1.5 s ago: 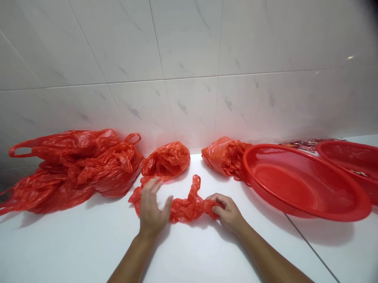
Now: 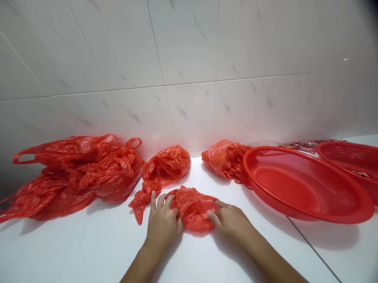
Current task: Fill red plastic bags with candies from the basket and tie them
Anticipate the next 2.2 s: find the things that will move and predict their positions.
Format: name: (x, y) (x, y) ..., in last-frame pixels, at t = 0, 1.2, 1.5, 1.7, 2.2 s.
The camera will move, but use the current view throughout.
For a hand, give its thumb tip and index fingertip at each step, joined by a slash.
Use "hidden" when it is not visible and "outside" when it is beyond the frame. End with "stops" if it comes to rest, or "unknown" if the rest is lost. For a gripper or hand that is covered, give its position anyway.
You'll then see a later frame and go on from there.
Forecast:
red plastic bag: (194, 209) (203, 221) (206, 225) (207, 227) (198, 220)
left hand: (177, 214)/(179, 220) (175, 208)/(171, 216) (190, 231)/(191, 233) (200, 234)/(206, 235) (188, 243)/(188, 221)
right hand: (211, 213)/(219, 229) (214, 236)/(206, 205) (217, 258)/(204, 208) (216, 257)/(203, 214) (206, 237)/(215, 231)

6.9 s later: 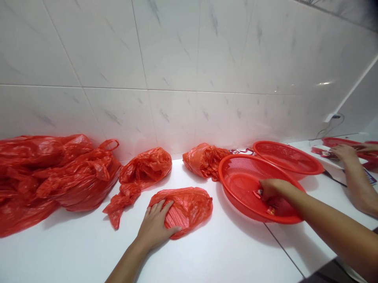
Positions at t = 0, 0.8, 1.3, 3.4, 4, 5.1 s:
red plastic bag: (183, 211) (183, 211) (182, 210) (183, 210) (184, 221) (191, 216)
handful of wrapped candies: hidden (265, 197) (258, 199) (246, 172) (192, 202) (195, 202)
left hand: (176, 227)/(170, 202) (176, 227)/(170, 202) (176, 226)/(171, 201) (177, 226)/(170, 201) (184, 237)/(175, 204) (184, 215)/(180, 200)

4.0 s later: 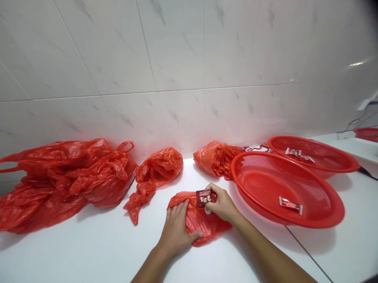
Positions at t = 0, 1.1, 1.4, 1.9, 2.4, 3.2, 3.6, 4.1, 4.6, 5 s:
red plastic bag: (198, 218) (204, 213) (203, 212) (203, 210) (203, 209) (203, 210) (199, 210) (206, 210) (205, 212) (197, 211)
handful of wrapped candies: (204, 199) (208, 200) (204, 204) (202, 213) (201, 213) (204, 213) (202, 214) (203, 215) (203, 217) (196, 218)
red and white wrapped candy bar: (291, 205) (291, 205) (291, 205) (291, 205) (291, 205) (291, 205) (291, 205) (278, 194) (267, 184) (198, 199)
left hand: (198, 232)/(188, 201) (197, 212)/(193, 197) (199, 217)/(197, 202) (196, 215)/(198, 205) (198, 218)/(201, 208) (198, 214)/(201, 208) (197, 216)/(199, 209) (196, 216)/(199, 211) (195, 218)/(198, 211) (191, 216)/(194, 210)
right hand: (209, 206)/(206, 198) (207, 200)/(208, 197) (208, 203)/(203, 190) (213, 200)/(213, 195) (213, 190)/(207, 192) (208, 201)/(204, 195) (211, 200)/(208, 192) unknown

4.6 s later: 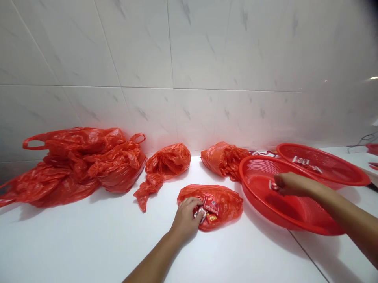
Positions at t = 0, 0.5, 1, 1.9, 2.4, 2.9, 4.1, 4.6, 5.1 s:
red plastic bag: (211, 206) (203, 204) (201, 203) (199, 200) (201, 197) (194, 197) (205, 232) (202, 229) (202, 230)
handful of wrapped candies: (208, 211) (201, 211) (199, 208) (195, 205) (197, 203) hidden hidden hidden hidden
red and white wrapped candy bar: (275, 186) (205, 194) (202, 188) (199, 189) (203, 189) hidden hidden hidden hidden
left hand: (201, 211)/(204, 205) (198, 208)/(201, 203) (180, 196)/(176, 189) (169, 185)/(169, 181) (172, 197)/(171, 200) (157, 185)/(163, 184) (176, 200)/(184, 185) (172, 199)/(173, 196) (179, 197)/(185, 187)
right hand: (275, 181)/(281, 181) (209, 197)/(205, 191) (222, 195)/(223, 183) (228, 183)/(227, 192) (228, 191)/(229, 172) (240, 182)/(226, 173) (219, 194)/(213, 179) (225, 183)/(214, 192) (216, 193)/(208, 188)

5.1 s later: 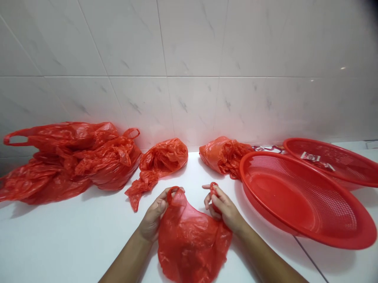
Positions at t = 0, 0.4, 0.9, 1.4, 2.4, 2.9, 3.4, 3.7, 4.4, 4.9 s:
red plastic bag: (192, 240) (191, 245) (192, 234) (189, 225) (198, 245) (196, 251) (197, 247) (196, 248) (192, 252) (194, 223)
left hand: (167, 202)/(177, 190) (182, 198)/(184, 199) (178, 194)/(178, 199) (130, 208)/(140, 190) (194, 226)/(200, 200) (201, 222)/(207, 216) (204, 224)/(202, 230) (202, 227)/(200, 210) (198, 211)/(199, 220) (169, 187)/(169, 195)
right hand: (211, 196)/(203, 190) (208, 235)/(196, 237) (208, 223)/(191, 214) (252, 211)/(250, 209) (202, 205)/(195, 225) (203, 209)/(199, 245) (210, 194)/(198, 213) (203, 215)/(204, 221) (205, 219)/(195, 213) (219, 195)/(217, 205)

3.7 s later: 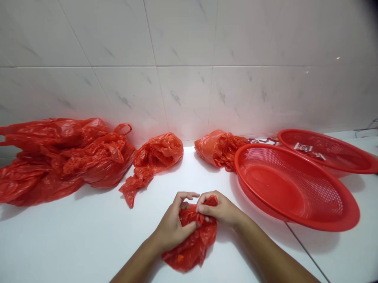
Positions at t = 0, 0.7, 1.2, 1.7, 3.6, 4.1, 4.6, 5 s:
red plastic bag: (190, 240) (185, 244) (187, 216) (189, 204) (190, 209) (192, 210) stops
left hand: (197, 220)/(194, 203) (192, 205)/(192, 213) (161, 182)/(162, 191) (158, 179)/(151, 192) (187, 208)/(189, 203) (196, 217)/(195, 188) (198, 215)/(200, 195) (193, 211)/(198, 204)
right hand: (196, 208)/(198, 214) (198, 212)/(187, 207) (212, 188)/(210, 198) (214, 174)/(221, 189) (201, 204)/(204, 202) (205, 208)/(205, 206) (204, 210)/(203, 207) (202, 210)/(205, 207)

